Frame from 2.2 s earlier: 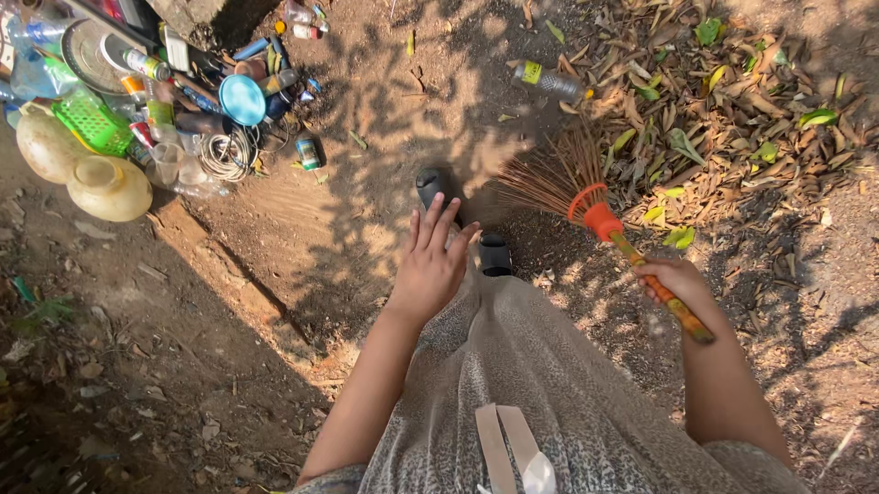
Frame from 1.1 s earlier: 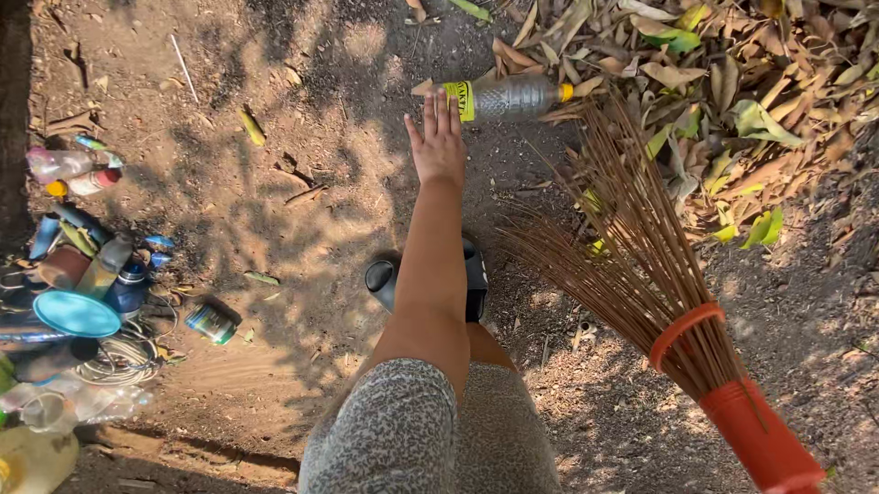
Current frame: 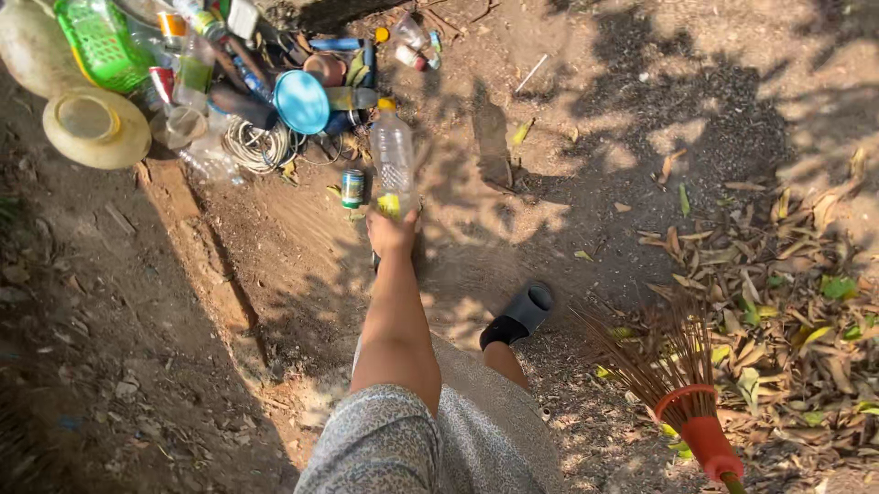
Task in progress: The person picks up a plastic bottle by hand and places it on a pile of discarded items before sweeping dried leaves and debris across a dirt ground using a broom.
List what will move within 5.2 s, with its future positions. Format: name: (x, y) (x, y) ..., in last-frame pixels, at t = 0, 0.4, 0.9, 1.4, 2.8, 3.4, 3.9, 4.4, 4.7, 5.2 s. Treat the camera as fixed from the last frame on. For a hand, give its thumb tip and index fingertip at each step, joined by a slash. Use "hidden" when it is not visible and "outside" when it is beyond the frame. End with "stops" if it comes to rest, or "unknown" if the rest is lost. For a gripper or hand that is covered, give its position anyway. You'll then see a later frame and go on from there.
clear plastic bottle with yellow label: (391, 162) (201, 104) (162, 57) (160, 92) (160, 92) (160, 92) hidden hidden hidden hidden
stick broom with orange collar: (691, 419) (586, 339) (454, 251) (449, 239) (605, 415) outside outside outside outside outside
pile of dried leaves: (776, 329) (776, 329) (776, 329) (776, 329) (776, 329) outside outside outside outside outside
left hand: (416, 212)/(368, 204) (228, 124)/(198, 144) (138, 43)/(87, 72) (200, 194)/(135, 134) outside outside outside outside outside outside
right hand: (674, 440)/(681, 423) (557, 342)/(573, 331) (435, 262)/(459, 255) (456, 351)/(480, 336) (593, 488)/(591, 481) outside outside outside outside outside

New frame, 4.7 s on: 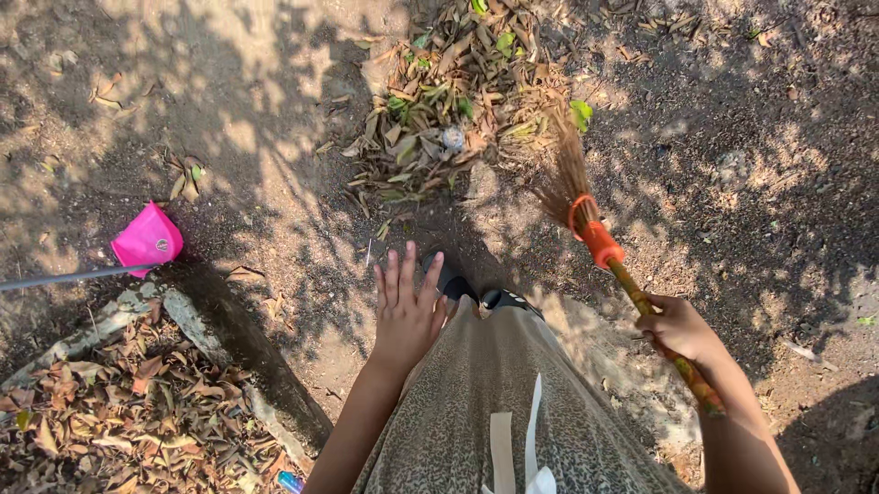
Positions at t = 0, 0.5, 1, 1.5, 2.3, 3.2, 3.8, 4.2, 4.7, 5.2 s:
stick broom with orange collar: (599, 243) (548, 173) (455, 168) (714, 96) (623, 44) outside outside outside outside outside
pile of dried leaves: (453, 99) (441, 78) (422, 50) outside outside outside outside outside (377, 55) (377, 55)
left hand: (442, 295)/(436, 256) (370, 297)/(354, 258) (395, 256)/(378, 214) (510, 199)/(500, 149) (620, 103)/(626, 42) outside outside outside outside outside
right hand: (639, 325)/(632, 298) (548, 220)/(556, 222) (503, 241)/(495, 215) (710, 160)/(714, 156) (701, 110)/(672, 91) (624, 17)/(620, 19) outside outside outside outside

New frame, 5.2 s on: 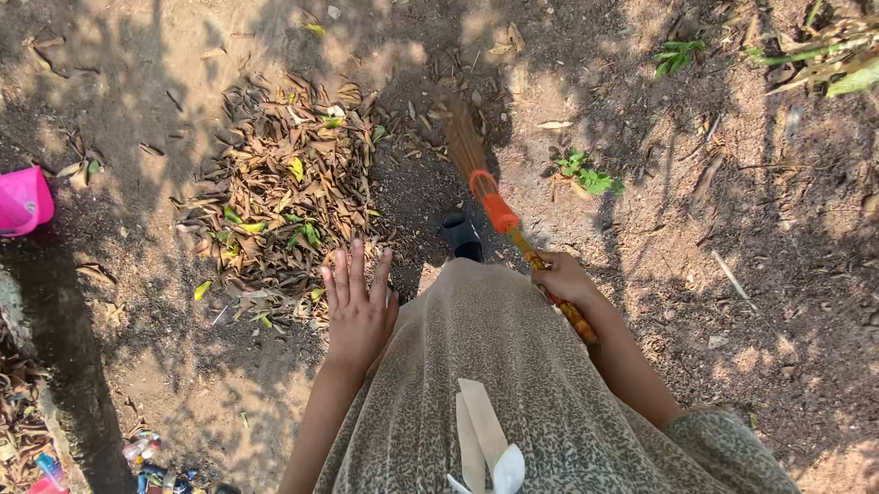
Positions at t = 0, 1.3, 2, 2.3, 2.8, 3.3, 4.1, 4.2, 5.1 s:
stick broom with orange collar: (499, 211) (601, 266) (557, 257) (566, 289) (544, 313) (573, 287) (569, 253) (552, 259) (540, 282)
left hand: (395, 292)/(387, 251) (404, 287)/(410, 246) (401, 286)/(406, 244) (389, 294)/(395, 256) (378, 309)/(389, 274) (360, 334)/(371, 302) (370, 324)/(371, 283) (374, 326)/(374, 286) (356, 335)/(354, 298)
right hand: (536, 280)/(532, 263) (591, 311)/(598, 299) (582, 330)/(580, 306) (579, 344)/(582, 338) (562, 392)/(566, 379) (554, 318)/(568, 304) (562, 311)/(576, 301) (553, 308)/(563, 299) (549, 331)/(557, 326)

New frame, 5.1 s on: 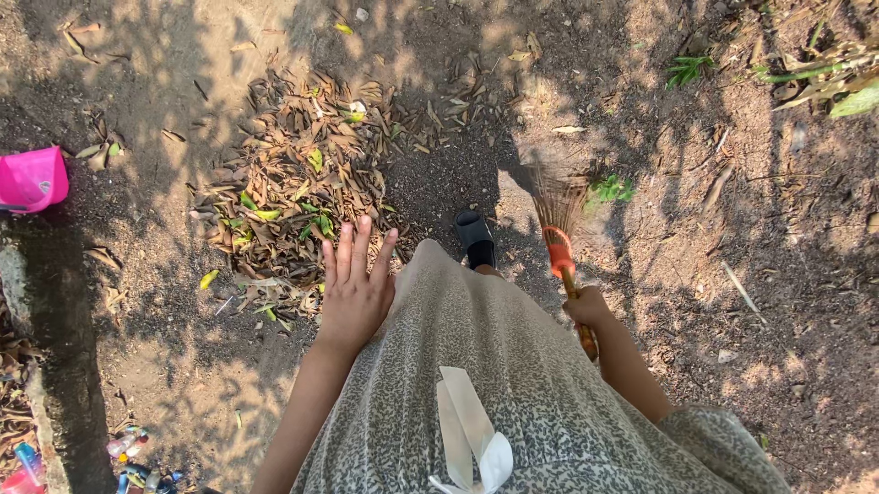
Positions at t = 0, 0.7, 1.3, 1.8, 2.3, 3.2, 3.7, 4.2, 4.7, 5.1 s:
stick broom with orange collar: (559, 257) (598, 154) (428, 165) (511, 107) (561, 23) outside (300, 92) (442, 205) (346, 178) (257, 131)
pile of dried leaves: (302, 185) (302, 185) (307, 188) (298, 165) (289, 199) (289, 199) (214, 173) (260, 214) (273, 243) (253, 224)
left hand: (389, 272)/(391, 229) (374, 278)/(371, 231) (389, 296)/(358, 257) (399, 221)/(380, 176) (329, 117)/(310, 66) (262, 137)/(197, 128) (396, 111)/(355, 146) (527, 146)/(515, 195) (549, 224)/(542, 271) (528, 262)/(511, 307)
right hand: (569, 304)/(575, 302) (590, 210)/(600, 206) (460, 209)/(463, 206) (566, 168)/(560, 144) (553, 61)/(566, 56) outside (331, 0)/outside (451, 168)/(447, 161) (357, 148)/(358, 146) (290, 104)/(287, 99)

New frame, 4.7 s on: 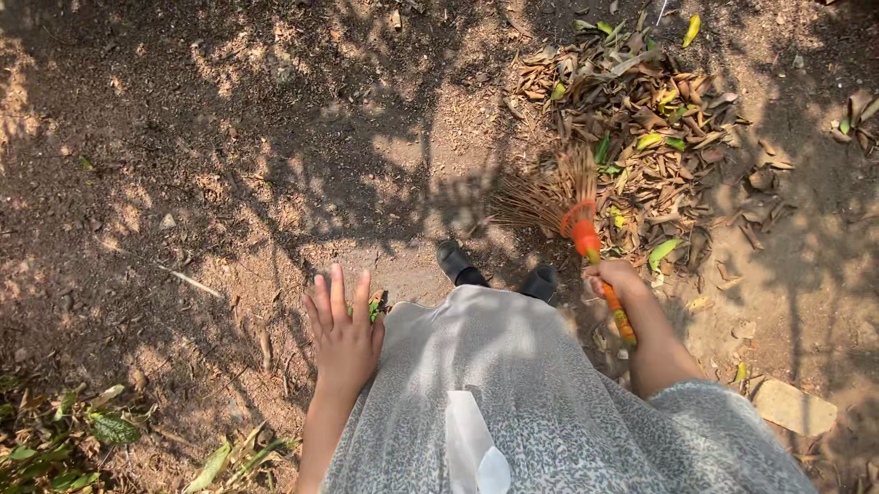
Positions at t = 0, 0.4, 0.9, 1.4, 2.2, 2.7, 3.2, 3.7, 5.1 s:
stick broom with orange collar: (584, 235) (691, 242) (521, 139) (649, 86) (547, 138) (613, 208) (711, 148) outside outside
pile of dried leaves: (635, 137) (665, 144) (717, 120) (775, 48) (790, 137) (757, 154) (828, 144) outside outside
left hand: (381, 313)/(364, 273) (380, 269)/(372, 224) (396, 228)/(386, 176) (437, 137)/(426, 81) (415, 201)/(406, 149) (377, 255)/(362, 211) (447, 162)/(452, 108) outside outside
right hand: (584, 267)/(584, 270) (665, 281)/(671, 284) (530, 186)/(528, 176) (654, 115)/(652, 118) (552, 181)/(550, 183) (608, 231)/(607, 242) (671, 200)/(680, 197) (652, 1)/(653, 3) outside/(814, 1)

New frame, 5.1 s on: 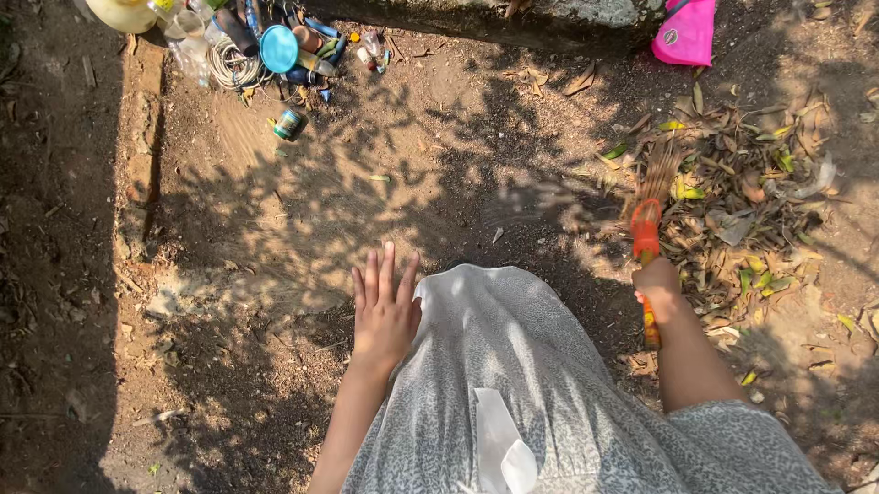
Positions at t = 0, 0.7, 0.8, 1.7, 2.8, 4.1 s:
stick broom with orange collar: (646, 235) (510, 98) (553, 71) (615, 188) (748, 371) (851, 469)
pile of dried leaves: (728, 199) (753, 151) (753, 151) (753, 180) (829, 267) outside
left hand: (417, 300)/(413, 255) (437, 207)/(428, 156) (460, 175)/(449, 125) (463, 229)/(470, 182) (622, 344)/(667, 305) (865, 412)/outside
right hand: (634, 274)/(639, 279) (529, 130)/(530, 135) (558, 91)/(558, 98) (613, 236)/(611, 233) (718, 419)/(716, 410) outside/(812, 488)

